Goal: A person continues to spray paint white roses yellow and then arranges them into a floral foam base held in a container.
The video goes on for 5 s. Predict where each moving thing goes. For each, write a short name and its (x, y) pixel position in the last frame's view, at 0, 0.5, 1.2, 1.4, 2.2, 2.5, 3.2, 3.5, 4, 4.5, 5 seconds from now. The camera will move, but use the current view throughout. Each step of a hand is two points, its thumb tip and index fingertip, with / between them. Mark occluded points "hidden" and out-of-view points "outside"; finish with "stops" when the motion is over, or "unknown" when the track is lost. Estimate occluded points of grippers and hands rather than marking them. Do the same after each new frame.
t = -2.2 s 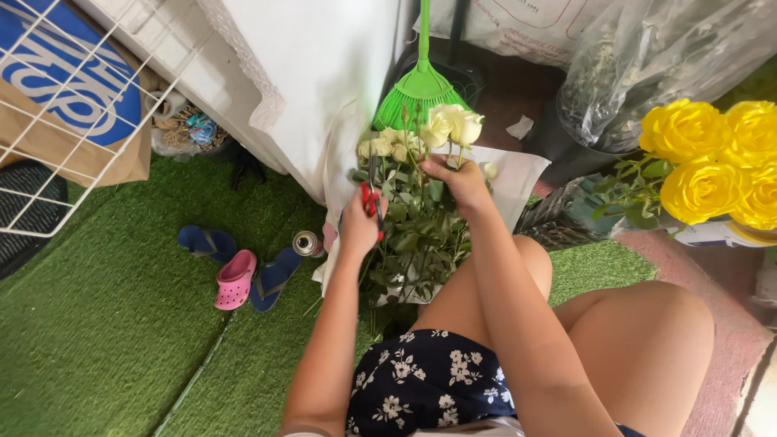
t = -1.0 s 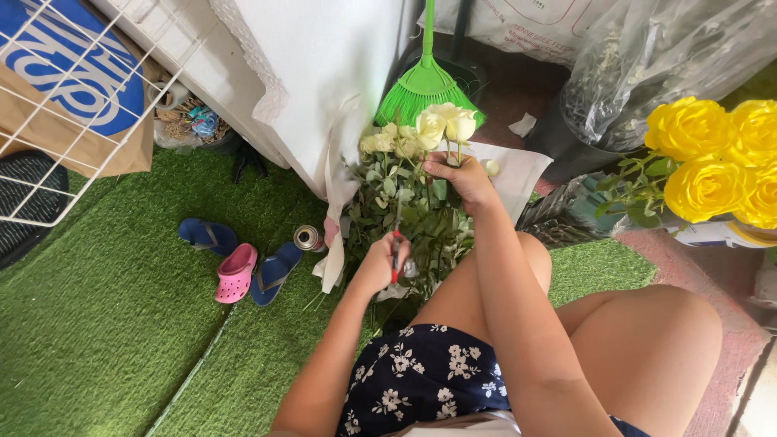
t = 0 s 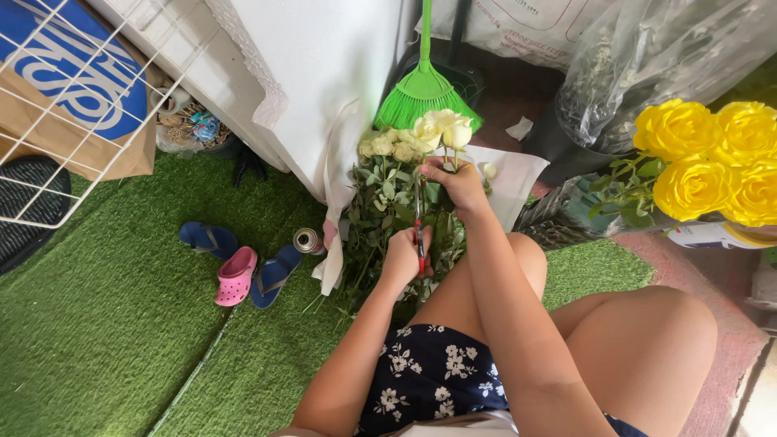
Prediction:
red-handled scissors: (419, 227) (366, 195) (385, 172) (358, 161) (356, 147) (372, 161) (397, 185) (391, 157) (388, 168) (363, 189) (392, 229)
large long-stemmed rose: (456, 131) (420, 155) (472, 147) (479, 145) (518, 119) (447, 175) (438, 193) (453, 163) (449, 155) (462, 149) (434, 154)
white rose: (426, 134) (396, 169) (419, 157) (388, 145) (377, 136) (400, 167) (408, 184) (389, 150) (386, 156) (375, 166) (375, 166)
white rose: (441, 120) (396, 143) (449, 133) (456, 130) (506, 80) (444, 139) (432, 156) (421, 136) (404, 153) (388, 160) (388, 160)
left hand: (432, 229)/(430, 253) (400, 184)/(378, 194) (419, 179)/(400, 180) (395, 169)/(379, 169) (381, 160)/(372, 156) (402, 184)/(417, 168) (432, 209)/(424, 188) (422, 165)/(409, 161) (402, 166)/(395, 169) (374, 210)/(354, 212) (347, 252)/(348, 240)
right hand: (419, 168)/(427, 162) (388, 200)/(396, 189) (423, 175)/(430, 174) (428, 172)/(434, 170) (472, 126)/(453, 128) (415, 172)/(409, 154) (422, 202)/(427, 153) (422, 174)/(416, 166) (433, 167)/(432, 188) (435, 178)/(434, 186) (408, 189)/(425, 191)

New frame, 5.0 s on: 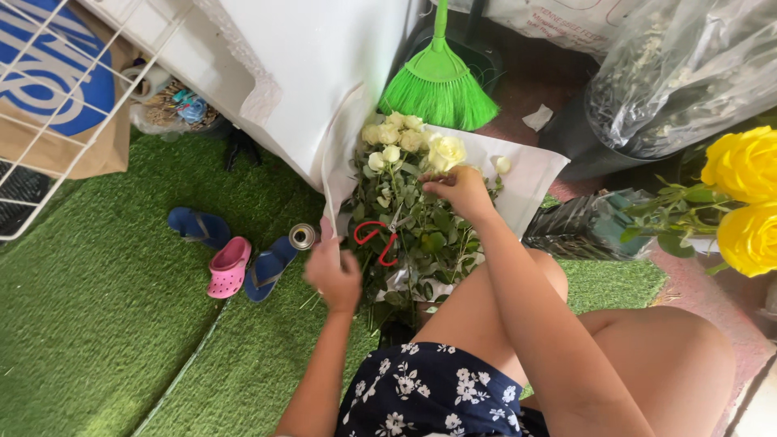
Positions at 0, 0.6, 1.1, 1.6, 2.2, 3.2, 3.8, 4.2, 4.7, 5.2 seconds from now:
spray paint can: (303, 237) (298, 239) (345, 242) (407, 205) (410, 201) (406, 191) (416, 205) (413, 208) (403, 214) (399, 215)
large long-stemmed rose: (444, 153) (435, 162) (427, 159) (433, 154) (433, 151) (431, 150) (433, 146) (435, 151) (436, 148) (428, 150)
left hand: (345, 252)/(345, 239) (316, 241)/(279, 232) (355, 239)/(334, 212) (426, 199)/(421, 165) (429, 198)/(427, 160) (427, 189)/(427, 145) (433, 210)/(439, 169) (433, 214)/(434, 171) (421, 216)/(418, 178) (419, 214)/(407, 180)
right hand: (413, 191)/(432, 192) (412, 195)/(425, 183) (410, 190)/(427, 185) (423, 181)/(436, 178) (426, 179)/(437, 177) (423, 180)/(432, 176) (426, 177)/(434, 175) (418, 180)/(427, 176) (409, 181)/(420, 177) (407, 188)/(417, 181)

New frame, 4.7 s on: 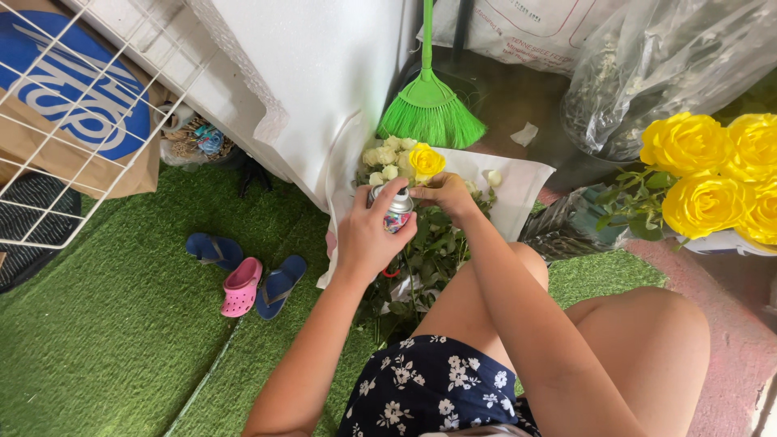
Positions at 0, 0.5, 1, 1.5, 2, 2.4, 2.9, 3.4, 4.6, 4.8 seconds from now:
large long-stemmed rose: (426, 161) (418, 163) (410, 162) (408, 163) (401, 161) (399, 160) (407, 164) (415, 165) stops
left hand: (411, 214)/(405, 180) (410, 214)/(396, 183) (403, 209)/(391, 177) (406, 208)/(396, 176) (404, 210)/(391, 177) (398, 205)/(385, 173) (397, 210)/(382, 178) (418, 212)/(412, 176) (418, 218)/(429, 177) (405, 217)/(413, 178)

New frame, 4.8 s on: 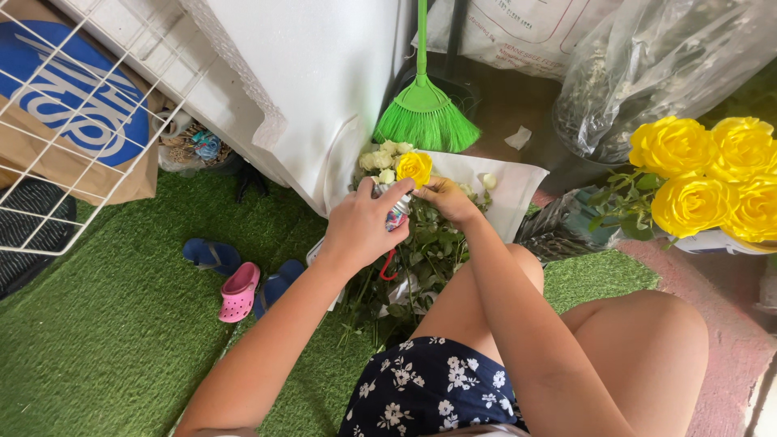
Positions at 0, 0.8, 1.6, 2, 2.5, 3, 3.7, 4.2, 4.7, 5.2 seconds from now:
red-handled scissors: (390, 263) (390, 263) (390, 263) (371, 229) (373, 246) (380, 255) (424, 253) (437, 238) (435, 239) (427, 253)
spray paint can: (395, 209) (321, 235) (310, 251) stops
large long-stemmed rose: (414, 168) (432, 159) (461, 131) (458, 126) (445, 131) (450, 130) (455, 135) (453, 133) (457, 128) (463, 117)
left hand: (402, 219)/(409, 181) (338, 220)/(280, 191) (315, 249)/(264, 246) (383, 268)/(366, 247) (368, 277)/(367, 269) (374, 292)/(382, 263) (416, 265)/(401, 247) (427, 253)/(419, 235) (426, 254)/(418, 238) (428, 267)/(416, 259)
right hand: (406, 188)/(401, 186) (422, 183)/(419, 179) (448, 156)/(449, 161) (447, 153)/(448, 157) (435, 154)/(435, 154) (436, 156)/(436, 156) (439, 162)/(440, 161) (438, 161)/(438, 159) (442, 158)/(441, 156) (457, 151)/(453, 150)

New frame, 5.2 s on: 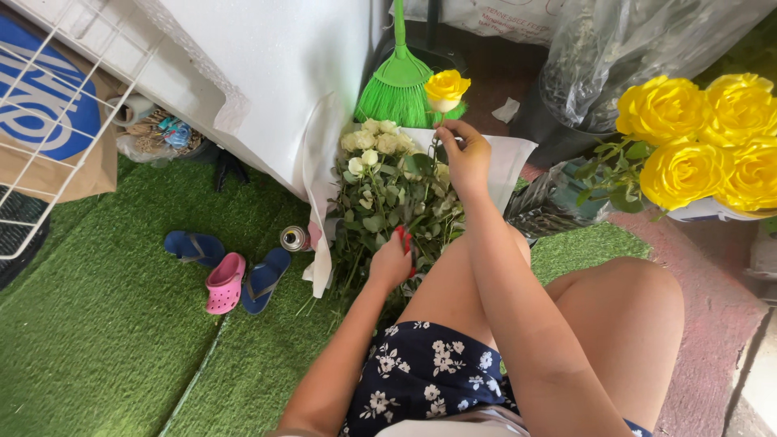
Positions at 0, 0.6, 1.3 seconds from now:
red-handled scissors: (404, 240) (420, 238) (431, 224)
left hand: (416, 251)/(404, 242) (426, 250)/(419, 254) (438, 239)/(428, 249)

